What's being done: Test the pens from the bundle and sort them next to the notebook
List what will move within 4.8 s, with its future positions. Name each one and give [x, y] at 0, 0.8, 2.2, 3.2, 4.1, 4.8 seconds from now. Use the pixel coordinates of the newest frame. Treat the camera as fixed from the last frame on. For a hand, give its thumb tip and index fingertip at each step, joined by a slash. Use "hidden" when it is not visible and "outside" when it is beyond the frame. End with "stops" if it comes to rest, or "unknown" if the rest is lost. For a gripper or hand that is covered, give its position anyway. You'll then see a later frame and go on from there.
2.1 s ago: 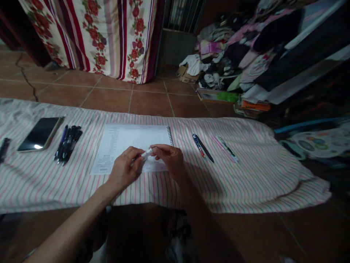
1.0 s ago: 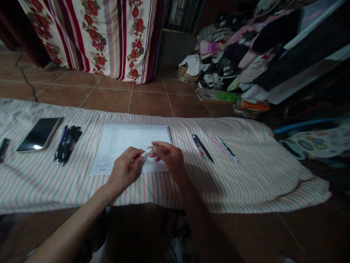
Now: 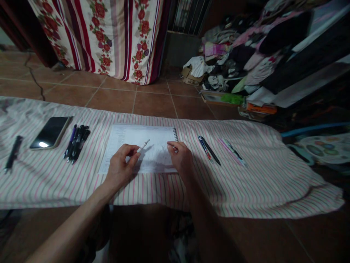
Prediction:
white pen: [139, 150] [145, 152] [153, 154] [153, 154] [153, 157] [151, 154]
left hand: [138, 153]/[139, 151] [142, 156]/[145, 154] [149, 157]/[152, 156] [149, 157]/[152, 156] [150, 161]/[153, 157] [148, 157]/[150, 155]
right hand: [170, 146]/[167, 143] [167, 141]/[167, 140] [167, 145]/[165, 142] [162, 148]/[161, 146] [160, 150]/[164, 161] [161, 151]/[158, 149]

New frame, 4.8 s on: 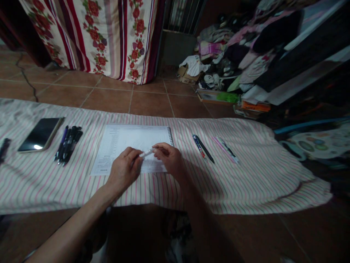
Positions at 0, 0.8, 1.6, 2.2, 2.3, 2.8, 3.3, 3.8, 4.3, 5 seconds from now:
white pen: [144, 154] [144, 157] [144, 157] [143, 155] [142, 155] [143, 156] [143, 156] [143, 156] [138, 149] [134, 157]
left hand: [140, 157]/[143, 155] [141, 159]/[145, 156] [142, 160]/[145, 156] [140, 157]/[142, 155] [140, 158]/[143, 155] [141, 158]/[144, 155] [141, 159]/[144, 155] [142, 159]/[145, 155] [138, 152]/[138, 151] [137, 149]/[137, 149]
right hand: [154, 150]/[152, 149] [152, 149]/[155, 160] [153, 150]/[155, 158] [154, 148]/[150, 146] [153, 150]/[150, 148] [153, 150]/[152, 154] [152, 150]/[152, 154] [153, 150]/[153, 155] [153, 149]/[149, 143] [138, 162]/[131, 148]

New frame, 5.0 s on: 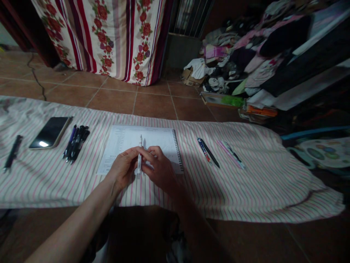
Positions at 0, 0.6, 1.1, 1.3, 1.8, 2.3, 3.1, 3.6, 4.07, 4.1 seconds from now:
white pen: [139, 158] [162, 139] [166, 140] [166, 141] [168, 140] [166, 144] [171, 144] [192, 151] [197, 163] [197, 164]
left hand: [143, 150]/[143, 150] [145, 157]/[149, 155] [145, 158]/[149, 156] [147, 158]/[149, 156] [147, 159]/[150, 157] [146, 159]/[149, 157] [147, 160]/[150, 159] [148, 161]/[151, 159] [169, 186]/[175, 178] [170, 188]/[176, 178]
right hand: [144, 163]/[137, 149] [158, 138]/[157, 136] [162, 138]/[160, 135] [162, 138]/[159, 136] [163, 138]/[161, 135] [163, 140]/[160, 139] [167, 141]/[165, 140] [181, 145]/[184, 146] [185, 158]/[183, 161] [184, 159]/[182, 161]

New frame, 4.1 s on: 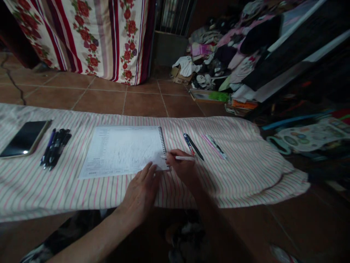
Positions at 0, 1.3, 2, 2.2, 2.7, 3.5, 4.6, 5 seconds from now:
white pen: [180, 158] [196, 151] [231, 142] [230, 140] [220, 142] [218, 145] [214, 144] [214, 144]
left hand: [155, 184]/[160, 174] [157, 186]/[160, 177] [157, 185]/[159, 180] [157, 185]/[160, 181] [159, 185]/[161, 181] [159, 185]/[161, 182] [155, 189]/[158, 179] [139, 184]/[144, 179]
right hand: [168, 154]/[167, 157] [191, 144]/[180, 155] [224, 151]/[224, 148] [231, 149]/[230, 148] [224, 147]/[222, 146] [225, 150]/[222, 148] [194, 144]/[192, 140] [146, 163]/[141, 156]

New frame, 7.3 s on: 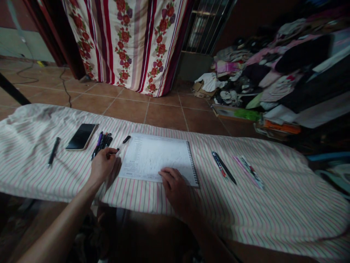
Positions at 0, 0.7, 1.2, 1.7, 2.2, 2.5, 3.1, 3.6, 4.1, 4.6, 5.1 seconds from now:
black pen with clear barrel: [120, 147] [143, 163] [150, 163] [162, 165] [168, 169] [155, 157] [159, 162] [163, 165] [167, 168] [165, 167] [167, 170]
left hand: [116, 155]/[117, 153] [131, 158]/[133, 154] [135, 159]/[137, 154] [151, 165]/[151, 164] [166, 183]/[167, 182] [163, 167]/[162, 164] [167, 166]/[166, 164] [165, 166]/[164, 164] [163, 168]/[163, 169] [164, 171]/[167, 166] [163, 174]/[165, 171]
right hand: [164, 178]/[158, 173] [166, 174]/[162, 165] [164, 173]/[160, 166] [179, 163]/[173, 159] [173, 166]/[169, 160] [172, 166]/[168, 162] [170, 169]/[169, 166] [172, 168]/[172, 165] [179, 166]/[177, 163] [175, 165]/[173, 168] [175, 166]/[175, 170]

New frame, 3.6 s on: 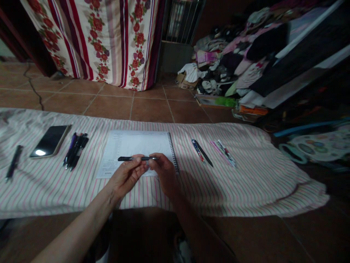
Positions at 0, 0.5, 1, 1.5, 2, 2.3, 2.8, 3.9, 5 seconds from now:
black pen with clear barrel: [138, 159] [143, 161] [142, 161] [145, 163] stops
left hand: [143, 160]/[142, 157] [141, 162]/[142, 163] [142, 165]/[147, 159] [143, 167]/[146, 165] [143, 166]/[146, 166] [146, 168]/[149, 160] [145, 167]/[148, 164] [145, 165]/[146, 162] [146, 167]/[149, 164]
right hand: [149, 161]/[150, 158] [157, 157]/[155, 155] [153, 157]/[152, 160] [154, 158]/[154, 162] [154, 158]/[155, 161] [155, 156]/[156, 160] [153, 157]/[154, 161] [150, 159]/[152, 163] [155, 156]/[153, 158]

